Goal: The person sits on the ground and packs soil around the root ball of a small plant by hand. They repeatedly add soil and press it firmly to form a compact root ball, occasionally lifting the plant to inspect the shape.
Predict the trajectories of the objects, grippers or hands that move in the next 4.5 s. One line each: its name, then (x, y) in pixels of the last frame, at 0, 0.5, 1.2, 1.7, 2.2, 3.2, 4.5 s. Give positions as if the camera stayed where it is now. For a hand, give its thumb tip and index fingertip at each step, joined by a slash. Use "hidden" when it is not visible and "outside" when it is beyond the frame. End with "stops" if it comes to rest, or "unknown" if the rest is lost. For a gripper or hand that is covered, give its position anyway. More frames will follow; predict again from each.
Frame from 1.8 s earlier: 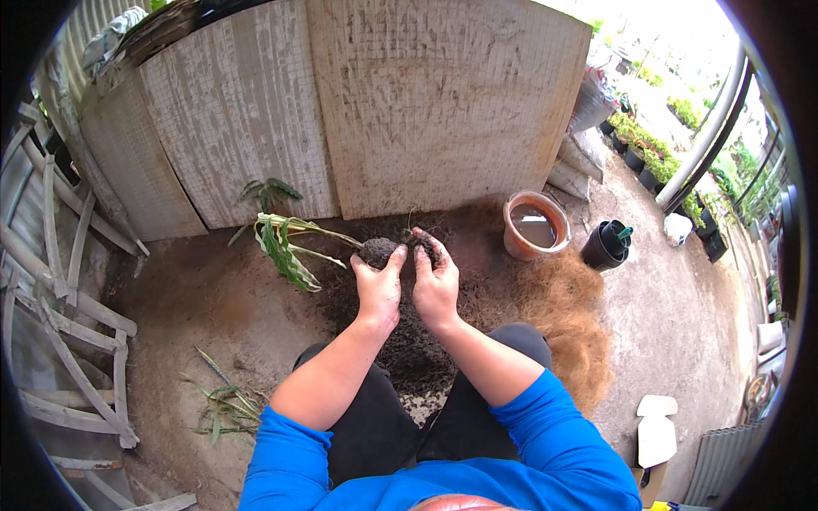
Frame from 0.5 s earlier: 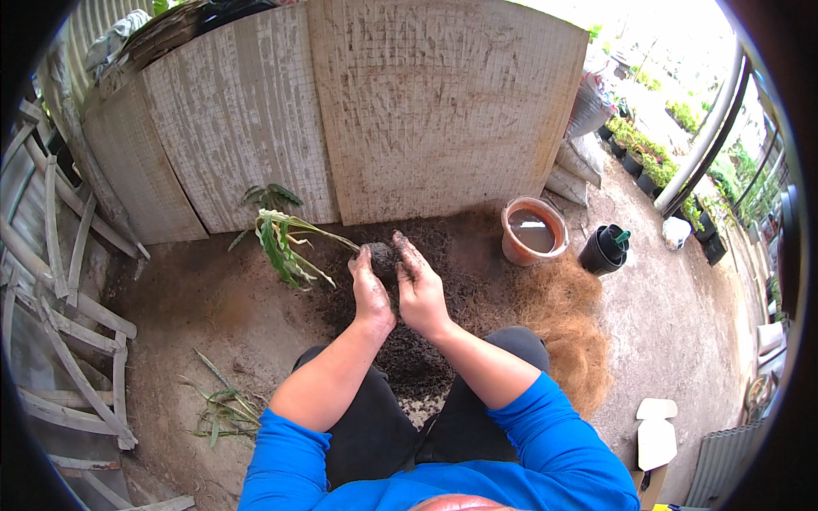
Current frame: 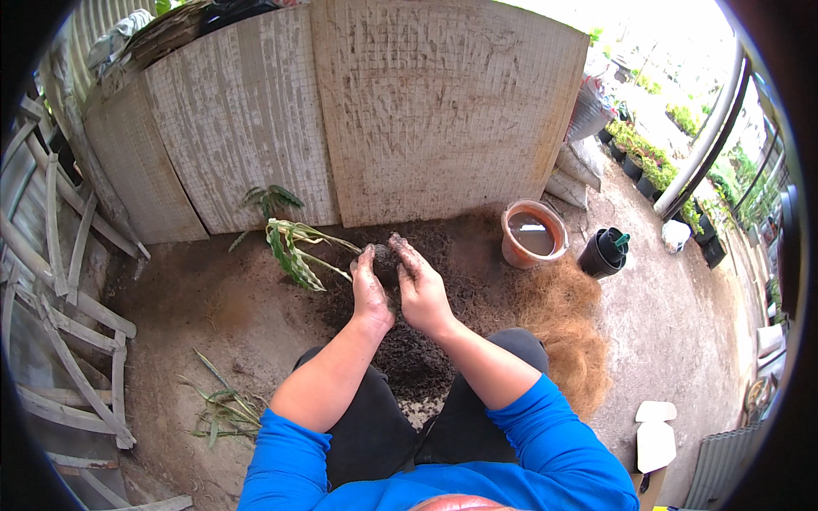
left hand: (370, 249)/(377, 246) (376, 249)/(380, 247) (396, 253)/(396, 250) (404, 257)/(398, 248) (401, 256)/(400, 247) (387, 251)/(394, 245) (407, 264)/(398, 236)
right hand: (403, 269)/(396, 242) (405, 268)/(400, 242) (407, 263)/(404, 240) (411, 258)/(407, 238) (414, 255)/(406, 237) (441, 231)/(441, 225) (452, 230)/(428, 227)

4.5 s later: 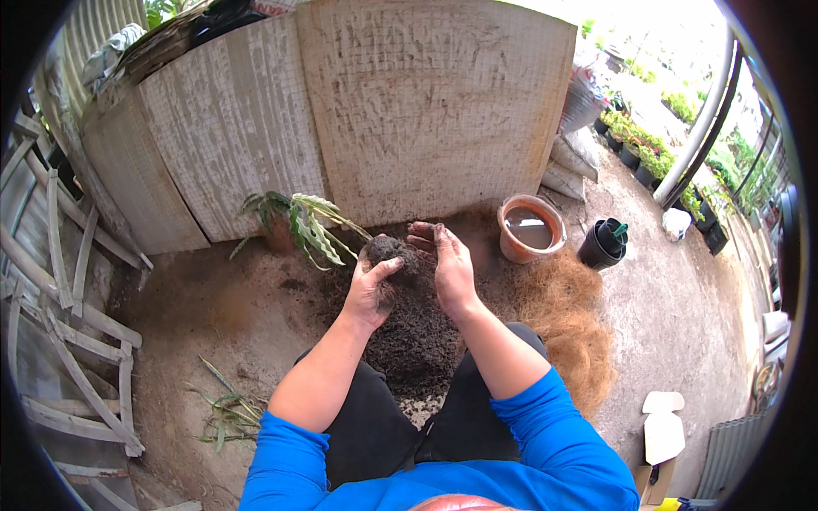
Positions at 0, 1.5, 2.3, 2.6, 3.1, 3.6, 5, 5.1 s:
left hand: (398, 262)/(388, 236) (399, 266)/(385, 233) (405, 269)/(395, 237) (410, 272)/(402, 240) (414, 272)/(405, 239) (415, 273)/(406, 240) (391, 265)/(390, 239) (391, 267)/(390, 239)
right hand: (441, 227)/(418, 226) (421, 251)/(419, 242) (425, 252)/(426, 243) (428, 246)/(429, 236) (424, 238)/(424, 228) (420, 210)/(420, 201) (452, 211)/(443, 201) (444, 219)/(434, 207)

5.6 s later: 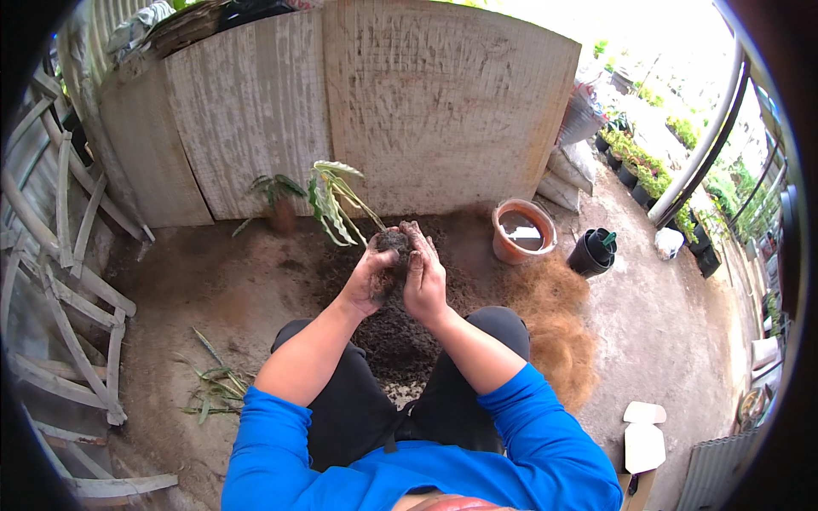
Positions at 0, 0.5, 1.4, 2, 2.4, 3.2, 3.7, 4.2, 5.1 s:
leafy plant with soil root ball: (392, 245) (392, 249) (383, 265) (391, 266) (399, 270) (392, 259) (397, 264) (394, 263) (389, 258)
left hand: (388, 248)/(400, 231) (367, 234)/(397, 230) (354, 245)/(384, 246) (371, 248)/(398, 244) (378, 249)/(405, 249) (370, 246)/(393, 247) (374, 247)/(397, 250) (368, 241)/(396, 244) (362, 234)/(392, 236)
right hand: (412, 253)/(407, 230) (413, 248)/(403, 231) (404, 257)/(394, 235) (402, 262)/(404, 257) (410, 252)/(411, 252) (412, 265)/(408, 248) (420, 240)/(418, 235) (463, 231)/(464, 226) (465, 213)/(457, 211)

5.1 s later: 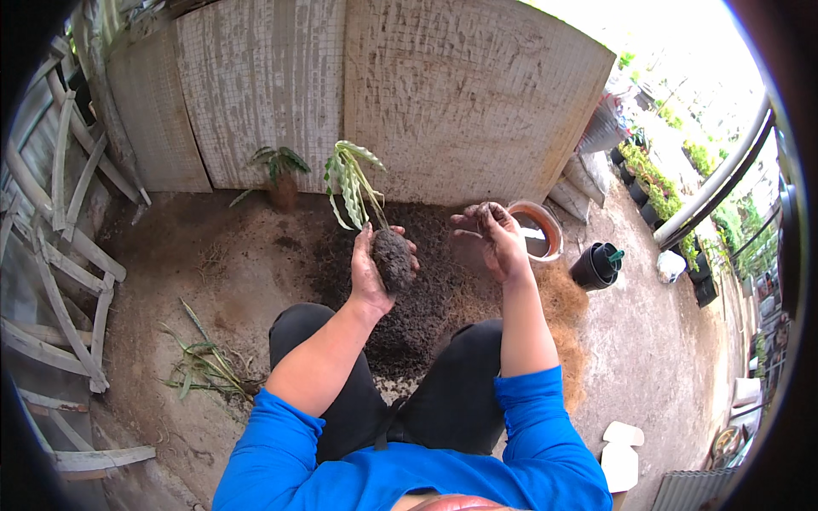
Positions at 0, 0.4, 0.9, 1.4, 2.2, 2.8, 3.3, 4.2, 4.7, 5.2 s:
leafy plant with soil root ball: (391, 253) (389, 254) (385, 248) (385, 243) (397, 247) (409, 255) (425, 265) (451, 271) (459, 272) (450, 266)
left hand: (364, 224)/(397, 229) (365, 234)/(392, 236) (370, 238)/(393, 228) (367, 234)/(392, 225) (366, 229)/(397, 233) (384, 242)/(414, 241) (405, 253)/(427, 253) (446, 264)/(442, 239) (467, 259)/(423, 225) (439, 242)/(413, 221)
right hand: (477, 213)/(468, 210) (415, 233)/(410, 211) (395, 248)/(382, 225) (397, 240)/(387, 220) (455, 223)/(429, 209) (431, 240)/(411, 228) (454, 251)/(427, 238) (474, 258)/(439, 253) (472, 250)/(435, 246) (467, 240)/(441, 243)

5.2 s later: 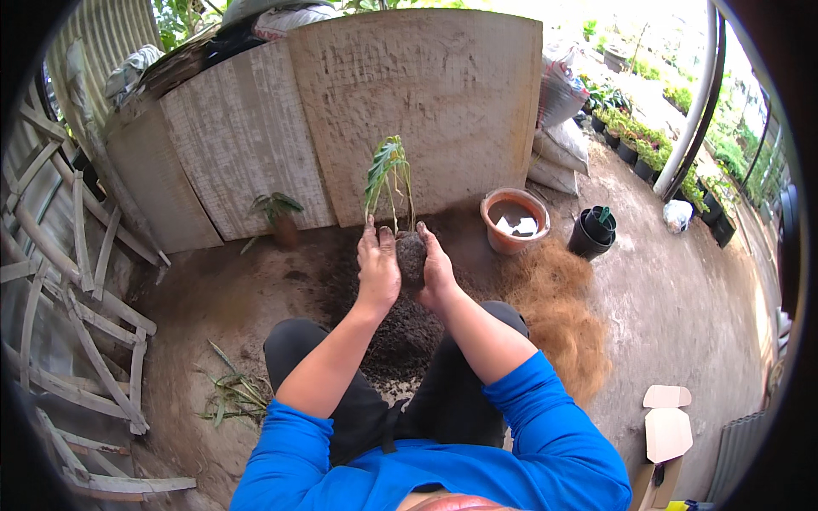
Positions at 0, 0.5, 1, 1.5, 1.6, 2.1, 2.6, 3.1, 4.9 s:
leafy plant with soil root ball: (410, 253) (406, 249) (386, 257) (398, 252) (400, 251) (410, 246) (415, 242) (428, 238) (424, 233)
left hand: (388, 232)/(372, 222) (384, 253)/(381, 240) (363, 253)/(358, 250) (287, 235)/(267, 228) (311, 247)/(287, 234) (388, 280)/(384, 273) (381, 273)/(381, 272) (266, 247)/(243, 254) (230, 345)/(224, 346)
right hand: (422, 228)/(401, 235) (414, 225)/(401, 231) (390, 237)/(380, 239) (405, 229)/(390, 235) (408, 227)/(392, 233) (418, 221)/(403, 226) (429, 218)/(412, 222) (444, 214)/(427, 218) (445, 207)/(420, 211)

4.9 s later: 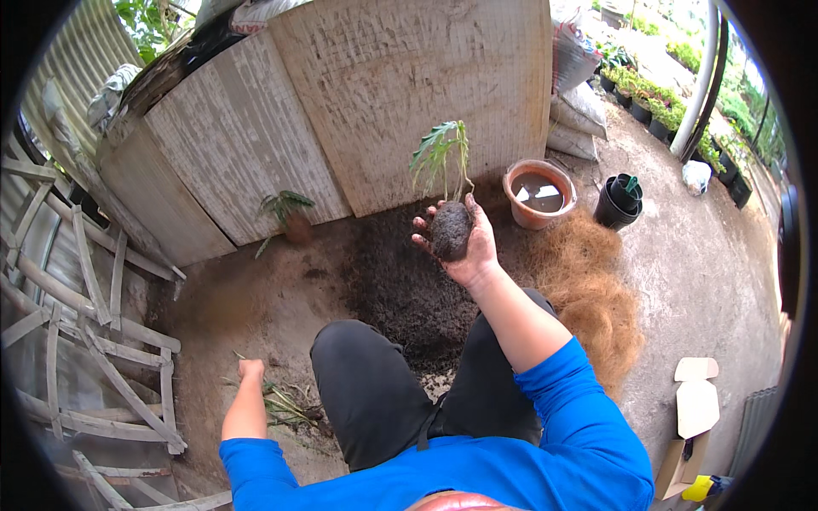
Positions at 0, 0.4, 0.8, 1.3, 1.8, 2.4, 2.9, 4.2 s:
leafy plant with soil root ball: (450, 227) (442, 227) (438, 233) (446, 229) (430, 235) (431, 236) (426, 238) (405, 255)
left hand: (253, 359)/(247, 360) (293, 260)/(277, 246) (372, 227)/(373, 220) (277, 223)/(310, 216) (240, 307)/(249, 307) (277, 253)/(275, 243) (401, 232)/(402, 211) (378, 250)/(397, 236)
right hand: (470, 195)/(442, 203) (462, 196)/(433, 204) (457, 200)/(430, 210) (461, 199)/(439, 206) (444, 203)/(425, 213) (441, 204)/(421, 215) (438, 212)/(421, 220) (418, 230)/(402, 231)

